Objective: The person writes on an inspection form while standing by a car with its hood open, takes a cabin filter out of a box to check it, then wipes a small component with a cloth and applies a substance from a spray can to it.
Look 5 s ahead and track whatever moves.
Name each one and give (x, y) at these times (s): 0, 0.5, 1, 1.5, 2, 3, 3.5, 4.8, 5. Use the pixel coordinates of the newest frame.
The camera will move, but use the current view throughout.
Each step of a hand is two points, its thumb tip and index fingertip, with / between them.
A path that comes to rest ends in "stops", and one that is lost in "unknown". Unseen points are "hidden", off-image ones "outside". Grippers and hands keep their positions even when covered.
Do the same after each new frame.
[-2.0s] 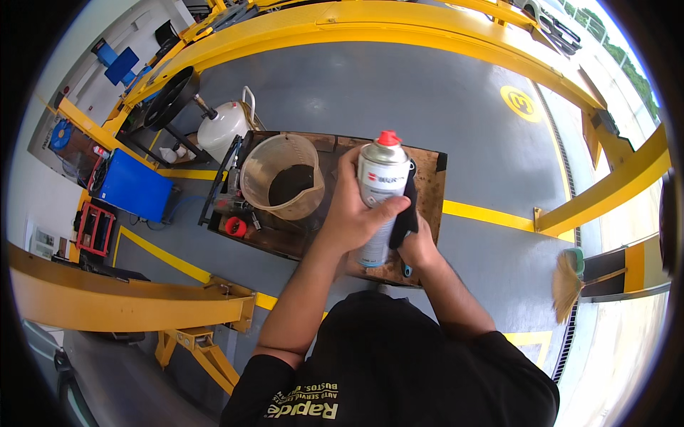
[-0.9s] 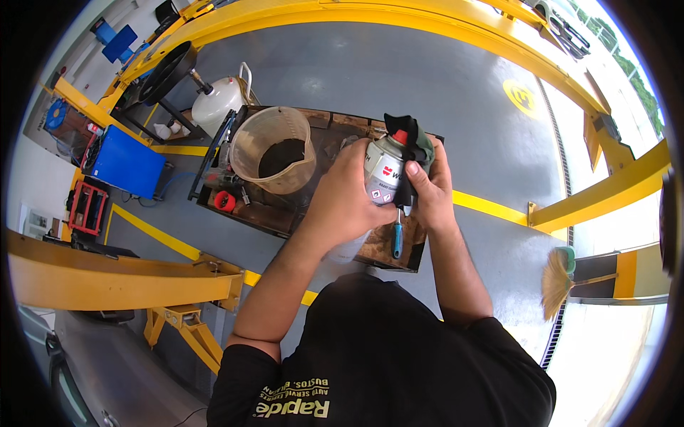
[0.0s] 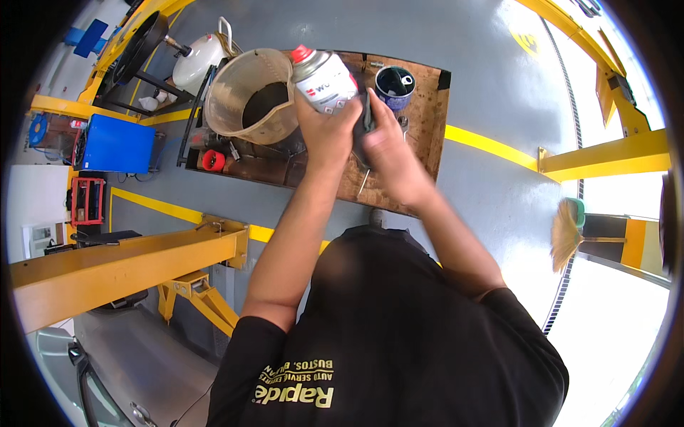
white Würth spray can with red cap: (329, 91) (351, 120) (354, 136) (348, 141) (348, 141) hidden hidden hidden hidden
black cloth with pale green patch: (364, 126) (397, 162) (402, 171) (305, 226) (220, 276) (161, 161) (106, 141) (78, 212) (75, 217)
left hand: (360, 96)/(323, 71) (383, 135)/(353, 102) (368, 154)/(333, 130) (302, 224)/(275, 190) (202, 274)/(211, 262) (151, 158)/(158, 151) (100, 143)/(105, 141) (78, 213)/(81, 213) (75, 219)/(76, 220)
right hand: (400, 114)/(391, 99) (392, 132)/(387, 135) (415, 152)/(403, 150) (295, 206)/(283, 202) (219, 213)/(225, 211) (169, 164)/(170, 162) (110, 145)/(114, 148) (76, 210)/(77, 210) (74, 215)/(74, 215)

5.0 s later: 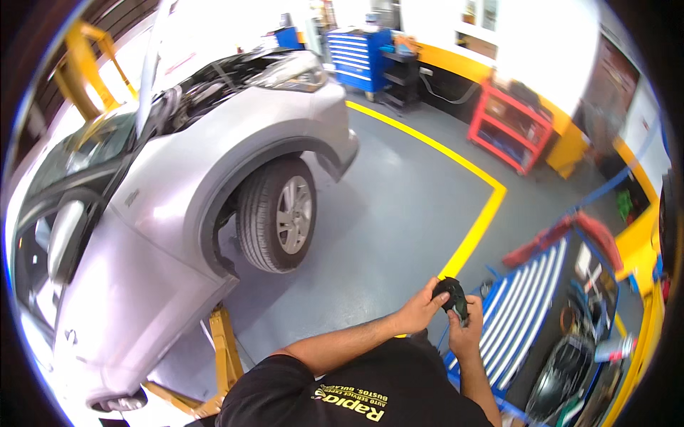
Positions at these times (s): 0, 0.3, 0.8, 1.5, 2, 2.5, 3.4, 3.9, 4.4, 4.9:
black cloth with pale green patch: (452, 298) (425, 265) (407, 263) (434, 280) (438, 275) (430, 279) (447, 296) (425, 274) (408, 185) (411, 122)
left hand: (448, 293)/(449, 285) (413, 269)/(411, 254) outside unknown
right hand: (453, 309)/(457, 305) (429, 253)/(419, 251) (400, 260)/(407, 265) (433, 283)/(435, 283) (437, 280)/(437, 279) (430, 284)/(432, 282) (444, 298)/(450, 295) (420, 277)/(422, 277) (408, 183)/(407, 180) (421, 121)/(419, 121)

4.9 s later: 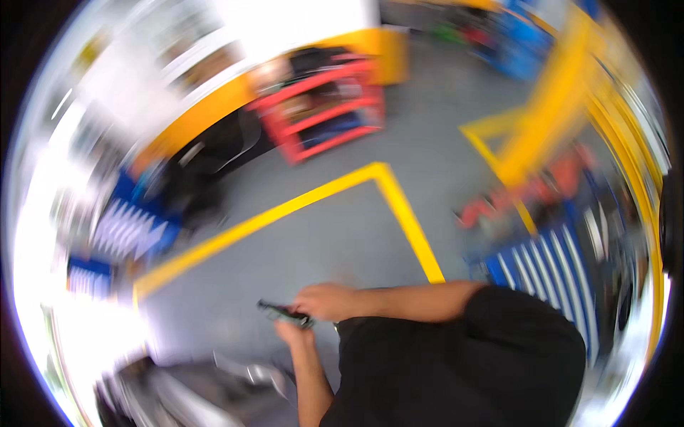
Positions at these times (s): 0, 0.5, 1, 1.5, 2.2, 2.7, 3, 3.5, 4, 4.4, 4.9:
black cloth with pale green patch: (286, 314) (428, 246) (550, 263) (468, 260) (272, 190) (152, 236) (124, 283) (99, 312) (111, 380) (111, 393) outside
small silver metal tool: hidden hidden (599, 288) (618, 255) hidden hidden hidden hidden hidden hidden hidden
left hand: (279, 308)/(285, 308) (430, 240)/(431, 250) (552, 247)/(553, 252) (467, 240)/(470, 245) (270, 198)/(266, 182) (163, 232)/(152, 236) (124, 285)/(119, 291) (101, 310)/(100, 312) (111, 381)/(112, 380) (106, 396)/(109, 397) outside
right hand: (301, 315)/(295, 311) (415, 263)/(421, 256) (589, 287)/(598, 286) (542, 256)/(549, 248) (280, 167)/(261, 183) (149, 230)/(151, 245) (122, 281)/(122, 292) (95, 304)/(98, 315) (104, 374)/(110, 378) (109, 394)/(112, 397) outside

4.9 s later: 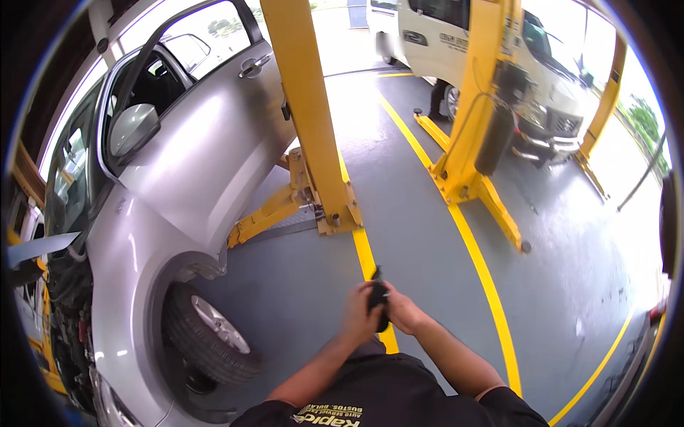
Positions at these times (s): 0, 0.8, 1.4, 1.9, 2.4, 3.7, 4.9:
black cloth with pale green patch: (377, 299) (373, 99) (314, 71) (305, 76) (261, 87) (327, 87) (432, 147)
silver driver's car door: (214, 149) (214, 149) (214, 149) (216, 153) (194, 148) (164, 208) (164, 208)
left hand: (380, 306)/(370, 285) (374, 105)/(371, 103) (291, 72)/(288, 71) (268, 76)/(263, 74) (234, 81)/(231, 79) (352, 92)/(341, 97) (437, 157)/(439, 161)
right hand: (384, 285)/(370, 285) (374, 96)/(373, 96) (316, 72)/(311, 70) (305, 76)/(302, 77) (263, 86)/(258, 88) (337, 68)/(340, 73) (420, 138)/(430, 145)

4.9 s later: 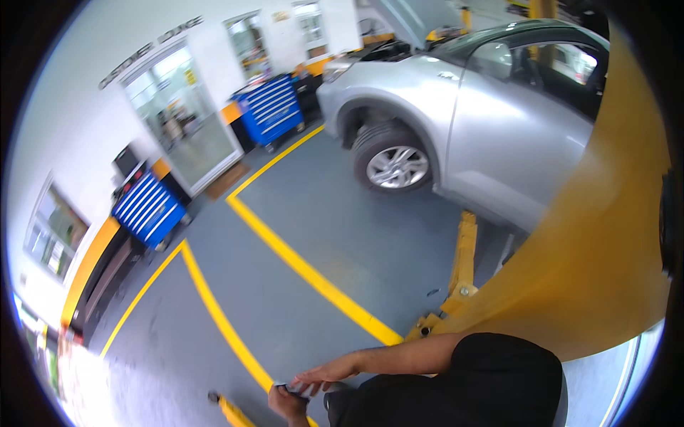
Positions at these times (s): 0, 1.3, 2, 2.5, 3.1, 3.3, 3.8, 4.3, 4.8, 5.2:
black cloth with pale green patch: (294, 391) hidden (269, 117) (296, 112) (346, 83) (360, 68) (423, 62) (459, 62) (478, 63) (498, 61)
left hand: (286, 383)/(286, 386) (246, 211)/(246, 218) (271, 125)/(271, 127) (297, 110)/(296, 112) (349, 77)/(349, 79) (359, 71)/(362, 73) (424, 67)/(424, 70) (461, 72)/(462, 75) (483, 58)/(485, 58) (516, 52)/(519, 51)
right hand: (299, 373)/(295, 388) (310, 173)/(314, 174) (313, 121)/(316, 122) (338, 121)/(338, 122) (374, 97)/(375, 99) (388, 76)/(391, 78) (417, 55)/(424, 57) (456, 55)/(458, 58) (478, 61)/(481, 65) (495, 60)/(500, 62)

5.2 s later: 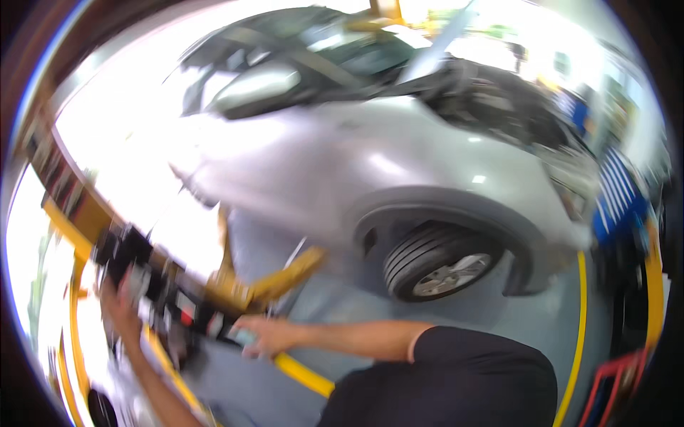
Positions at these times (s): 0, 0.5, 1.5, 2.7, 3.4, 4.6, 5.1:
black cloth with pale green patch: (240, 334) (114, 277) (123, 277) hidden (123, 277) stops
right hand: (247, 353)/(236, 329) (129, 283)/(113, 259) (128, 279)/(119, 266) unknown

